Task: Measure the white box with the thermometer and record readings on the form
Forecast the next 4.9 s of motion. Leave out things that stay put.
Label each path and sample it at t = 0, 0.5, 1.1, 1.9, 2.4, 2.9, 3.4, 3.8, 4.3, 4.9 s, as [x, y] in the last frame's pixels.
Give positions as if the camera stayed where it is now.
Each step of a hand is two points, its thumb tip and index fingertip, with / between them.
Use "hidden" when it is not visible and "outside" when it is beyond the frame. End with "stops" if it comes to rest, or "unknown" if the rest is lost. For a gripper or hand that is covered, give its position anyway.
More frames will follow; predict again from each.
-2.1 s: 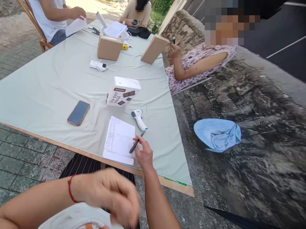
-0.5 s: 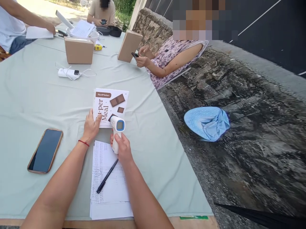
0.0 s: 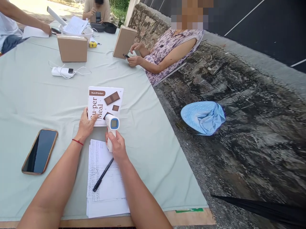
white Super Meal box: [105, 106] [91, 102] [94, 105] stops
white and blue infrared thermometer: [117, 131] [122, 133] [131, 136] [129, 142] stops
black pen: [103, 174] [103, 174] [103, 174] [124, 163] [126, 158] [121, 159] stops
left hand: [99, 114]/[93, 109] [90, 116]/[79, 101] [100, 137]/[100, 135] [101, 146]/[107, 140] stops

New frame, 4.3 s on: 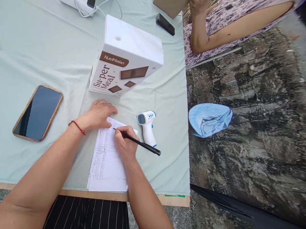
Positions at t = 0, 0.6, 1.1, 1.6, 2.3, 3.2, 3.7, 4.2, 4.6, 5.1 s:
white Super Meal box: [125, 58] [125, 58] [125, 58] [125, 58] [125, 58] [122, 66] [121, 70] [122, 75] [124, 79] [140, 88]
white and blue infrared thermometer: [147, 126] [147, 126] [147, 126] [147, 126] [147, 126] [147, 126] [147, 126] [147, 126] [148, 122] [162, 116]
black pen: [137, 141] [138, 142] [139, 142] [138, 142] [139, 143] [101, 142] stops
right hand: [118, 131]/[117, 134] [118, 131]/[117, 134] [119, 131]/[119, 134] [119, 132]/[118, 135] [120, 132]/[120, 135] [132, 127]/[142, 110] [120, 102]/[133, 86] [129, 121]/[142, 104] [140, 124]/[143, 123] [144, 125]/[136, 119]

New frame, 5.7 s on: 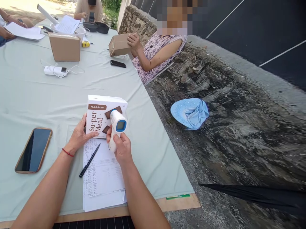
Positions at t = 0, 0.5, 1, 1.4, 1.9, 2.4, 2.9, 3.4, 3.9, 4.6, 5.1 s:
white Super Meal box: [106, 116] [106, 116] [77, 104] [70, 104] [79, 105] [88, 105] stops
white and blue infrared thermometer: [117, 128] [117, 128] [114, 134] [114, 134] [120, 133] [118, 137] stops
black pen: [90, 160] [90, 160] [90, 160] [90, 160] [90, 160] [88, 160] [118, 152] stops
left hand: [98, 133]/[91, 114] [100, 134]/[94, 121] [79, 121]/[66, 110] [73, 119]/[61, 106] unknown
right hand: [113, 134]/[109, 133] [113, 134]/[110, 134] [111, 140]/[110, 139] [111, 138]/[110, 137] [117, 138]/[122, 135] [102, 151]/[99, 153] [104, 149]/[104, 149] stops

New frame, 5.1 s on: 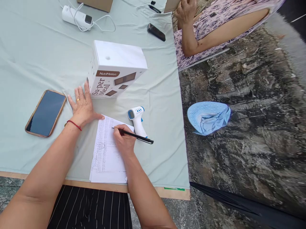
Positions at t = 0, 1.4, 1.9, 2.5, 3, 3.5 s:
white Super Meal box: [116, 70] [110, 70] [125, 83] [141, 88] [139, 89] [126, 74]
white and blue infrared thermometer: [137, 120] [137, 120] [154, 112] [151, 110] [150, 110] [144, 117]
black pen: [133, 135] [101, 134] stops
left hand: [104, 117]/[86, 83] [97, 88]/[86, 72] [106, 94]/[94, 78] [117, 102]/[112, 84] [117, 106]/[111, 87] [110, 97]/[101, 82]
right hand: [116, 129]/[114, 130] [121, 125]/[124, 116] [143, 119]/[138, 117] [147, 118]/[132, 114] [145, 118]/[131, 116] [140, 122]/[131, 120]

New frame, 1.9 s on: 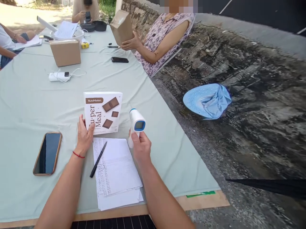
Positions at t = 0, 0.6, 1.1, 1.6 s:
white Super Meal box: [102, 113] [110, 114] [110, 114] [96, 109]
white and blue infrared thermometer: [136, 125] [129, 127] [130, 127] [127, 133]
left hand: [94, 124]/[83, 114] [104, 127]/[97, 114] [106, 129]/[97, 116] [98, 124]/[88, 115]
right hand: [131, 134]/[128, 132] [127, 134]/[119, 133] [127, 134]/[119, 134] [124, 139]/[121, 138]

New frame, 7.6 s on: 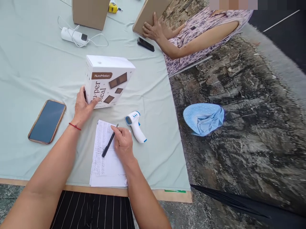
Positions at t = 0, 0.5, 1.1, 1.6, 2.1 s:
white and blue infrared thermometer: [135, 125] [133, 119] [132, 98] stops
black pen: [110, 141] [104, 137] stops
right hand: [120, 134]/[112, 126] [131, 125]/[134, 124] [125, 104]/[119, 107] [127, 105]/[121, 112] [125, 107]/[120, 109]

